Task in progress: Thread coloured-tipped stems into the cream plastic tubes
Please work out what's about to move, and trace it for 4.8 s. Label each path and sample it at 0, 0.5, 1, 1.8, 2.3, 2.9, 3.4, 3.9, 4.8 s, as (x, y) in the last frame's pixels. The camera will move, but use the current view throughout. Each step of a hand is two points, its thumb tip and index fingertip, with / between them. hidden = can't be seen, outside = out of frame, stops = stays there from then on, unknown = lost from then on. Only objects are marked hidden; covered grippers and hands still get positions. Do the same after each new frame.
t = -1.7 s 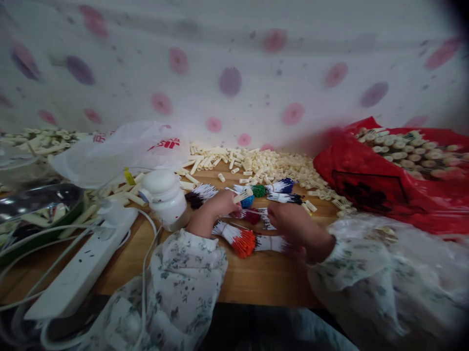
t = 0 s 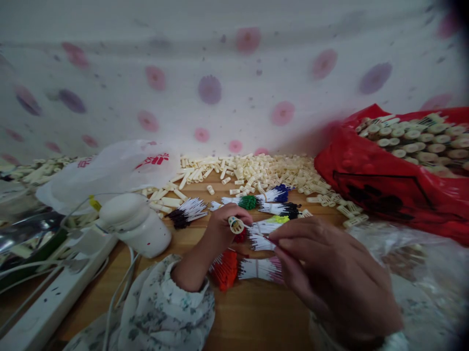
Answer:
cream plastic tube: (235, 224) (240, 221) (249, 219) (250, 215) (229, 203) (229, 205) (243, 213) (238, 212) (239, 223)
dark red-tipped stem: (264, 235) (256, 226) (259, 219) (252, 217) hidden hidden hidden hidden hidden
orange-tipped stem: hidden hidden hidden hidden hidden hidden (252, 227) (254, 213) hidden
left hand: (249, 219)/(249, 225) (254, 223)/(249, 216) (247, 222)/(252, 209) (251, 220)/(248, 210) (236, 204)/(234, 208) (233, 206)/(233, 209) (237, 216)/(243, 215) (251, 216)/(247, 222) (248, 216)/(248, 222)
right hand: (276, 250)/(275, 252) (267, 237)/(264, 239) (270, 222)/(263, 216) (265, 218)/(261, 221) (240, 256)/(237, 259) (231, 255)/(229, 254) (270, 225)/(271, 233) (263, 215)/(257, 209) unknown

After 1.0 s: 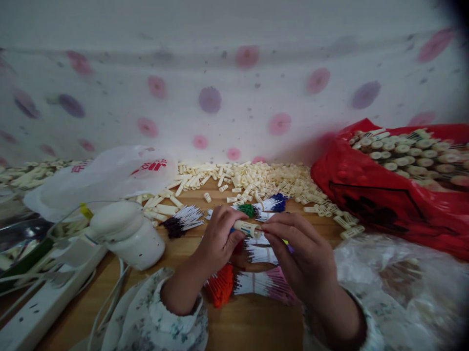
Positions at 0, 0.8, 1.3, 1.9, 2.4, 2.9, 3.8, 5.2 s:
cream plastic tube: (247, 229) (248, 226) (226, 212) (227, 214) (240, 223) (236, 222) (236, 233) (244, 237)
orange-tipped stem: hidden hidden hidden hidden (250, 237) (252, 223) hidden (252, 240)
left hand: (245, 233)/(250, 219) (249, 231)/(246, 220) (233, 213)/(232, 217) (230, 215)/(231, 218) (234, 225)/(241, 224) (248, 226)/(245, 232) (246, 226)/(246, 232) (248, 233)/(251, 229)
right hand: (268, 234)/(261, 228) (263, 229)/(259, 233) (237, 269)/(234, 271) (228, 267)/(226, 266) (268, 236)/(268, 244) (261, 225)/(254, 219) unknown

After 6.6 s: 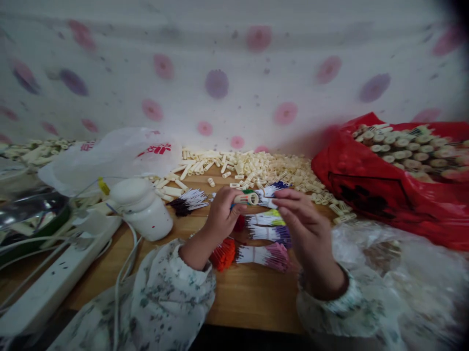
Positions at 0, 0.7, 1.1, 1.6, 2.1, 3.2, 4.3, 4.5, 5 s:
cream plastic tube: (246, 199) (264, 247) (264, 251) (257, 225) (244, 207) (244, 215) (257, 212) (258, 212) (252, 202)
pink-tipped stem: hidden hidden hidden (289, 243) (260, 215) hidden (260, 213) (260, 213) hidden
left hand: (248, 204)/(246, 201) (267, 260)/(256, 259) (264, 268)/(253, 264) (266, 244)/(256, 247) (256, 220)/(251, 228) (256, 211)/(254, 213) (255, 217)/(255, 206) (257, 217)/(254, 205) (252, 206)/(248, 206)
right hand: (282, 211)/(274, 205) (280, 262)/(277, 261) (275, 259)/(275, 259) (312, 247)/(311, 256) (265, 215)/(264, 218) unknown

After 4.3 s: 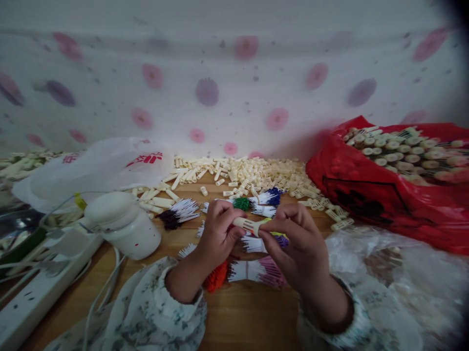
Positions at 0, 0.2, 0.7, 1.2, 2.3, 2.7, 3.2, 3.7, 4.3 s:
cream plastic tube: (247, 225) (248, 225) (243, 214) (257, 260) (241, 228) (233, 220) (232, 229) (235, 232) (240, 235)
purple-tipped stem: hidden hidden hidden hidden (259, 225) (243, 239) (253, 242) (311, 271) (250, 243)
left hand: (245, 232)/(246, 217) (246, 231)/(245, 217) (242, 218)/(240, 217) (253, 247)/(263, 251) (257, 239)/(254, 246) (253, 227)/(250, 239) (258, 239)/(257, 247) (249, 225)/(249, 231) (255, 234)/(251, 231)
right hand: (264, 229)/(261, 230) (264, 228)/(261, 228) (284, 212)/(275, 209) (281, 243)/(280, 245) (268, 226)/(263, 223) (263, 220)/(256, 211) (261, 230)/(261, 231) (315, 296)/(310, 292) (259, 250)/(257, 250)

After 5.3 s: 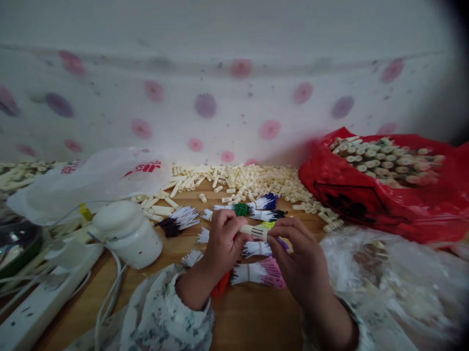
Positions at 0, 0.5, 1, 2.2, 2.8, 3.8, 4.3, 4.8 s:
cream plastic tube: (254, 232) (254, 227) (255, 229) (252, 241) (250, 238) (230, 214) (232, 221) (235, 227)
yellow-tipped stem: hidden hidden hidden hidden (266, 222) (248, 218) (254, 232) (282, 231)
left hand: (253, 236)/(248, 222) (252, 231)/(246, 221) (254, 231)/(247, 222) (246, 241)/(259, 240) (250, 238)/(257, 241) (248, 221)/(247, 229) (257, 231)/(256, 241) (246, 223)/(245, 229)
right hand: (271, 232)/(267, 235) (271, 233)/(266, 234) (269, 234)/(265, 239) (275, 226)/(276, 230) (278, 226)/(279, 230) (259, 218)/(252, 216) (261, 230)/(259, 231) (293, 243)/(294, 235)

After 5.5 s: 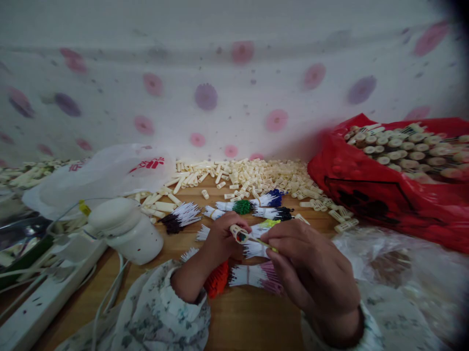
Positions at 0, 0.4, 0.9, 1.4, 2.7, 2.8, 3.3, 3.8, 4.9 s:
cream plastic tube: (239, 234) (246, 230) (247, 223) (246, 222) (240, 219) (241, 219) (240, 219) (236, 222) (232, 232)
yellow-tipped stem: (261, 243) (258, 232) (251, 224) (249, 222) hidden hidden hidden hidden hidden
black-tipped stem: hidden hidden hidden hidden hidden hidden (277, 213) (263, 225) (287, 258)
left hand: (248, 232)/(247, 237) (253, 233)/(250, 223) (246, 227)/(246, 220) (248, 225)/(245, 218) (240, 220)/(239, 223) (239, 220)/(239, 224) (239, 222)/(240, 223) (241, 222)/(240, 227) (243, 222)/(241, 232)
right hand: (272, 253)/(264, 249) (265, 237)/(258, 234) (265, 227)/(260, 226) (263, 226)/(258, 225) (283, 217)/(281, 220) (283, 216)/(282, 221) (290, 211)/(290, 214) (280, 218)/(281, 221) (310, 291)/(304, 280)

